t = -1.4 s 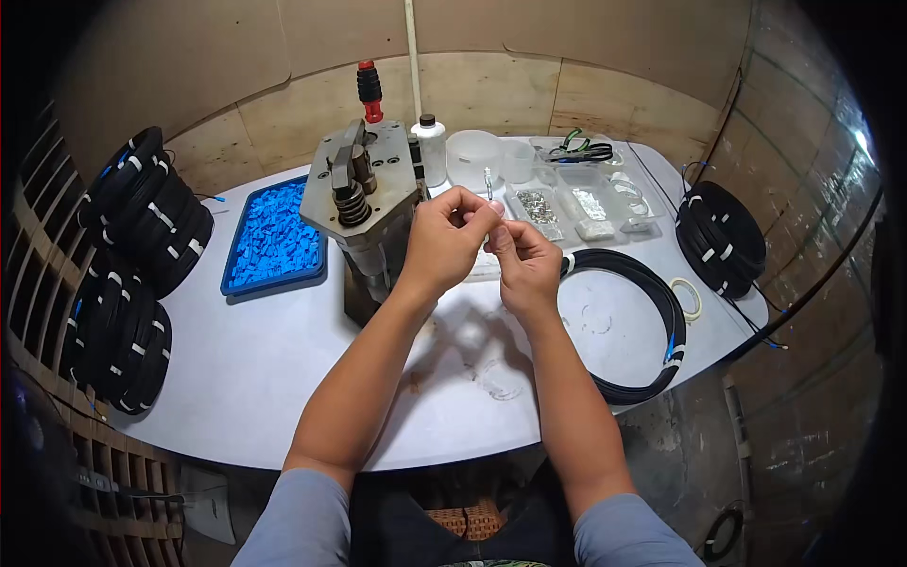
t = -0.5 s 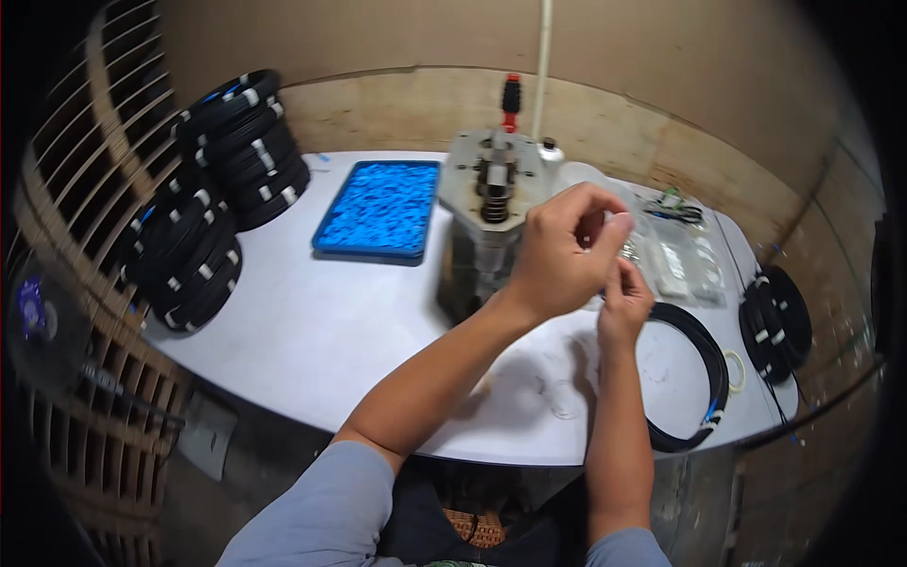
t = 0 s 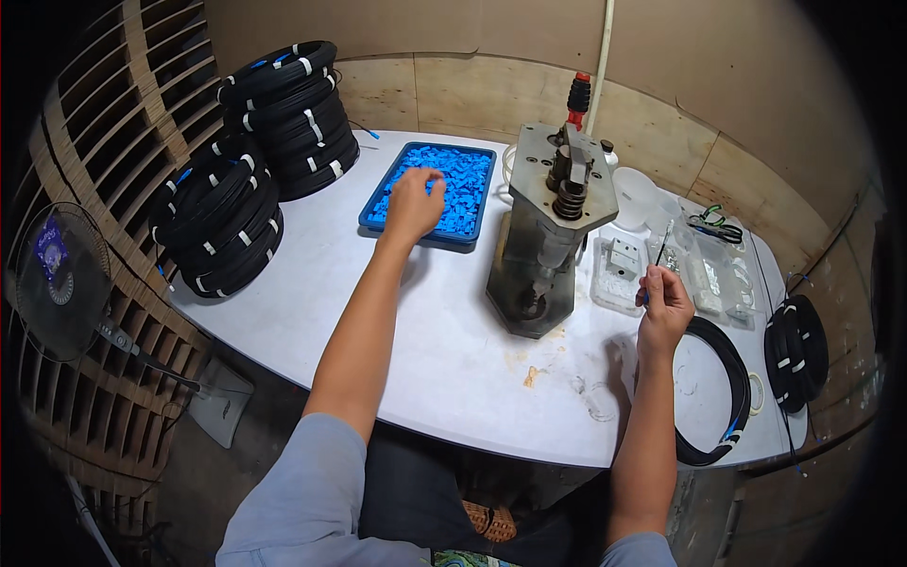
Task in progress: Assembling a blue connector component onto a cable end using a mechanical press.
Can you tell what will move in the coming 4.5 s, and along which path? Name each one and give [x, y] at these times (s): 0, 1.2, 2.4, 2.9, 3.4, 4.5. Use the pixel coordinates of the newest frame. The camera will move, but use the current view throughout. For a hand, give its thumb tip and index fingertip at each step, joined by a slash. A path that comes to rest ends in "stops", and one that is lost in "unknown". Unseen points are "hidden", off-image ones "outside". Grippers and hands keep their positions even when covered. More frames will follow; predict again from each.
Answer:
black cable end with white ferrule tip: hidden [648, 252] [666, 262] stops
small blue connector housing: hidden [441, 128] [676, 229] [668, 239] [667, 232] [666, 240]
left hand: [440, 176]/[436, 168] [431, 129]/[442, 123] [670, 233]/[669, 222] stops

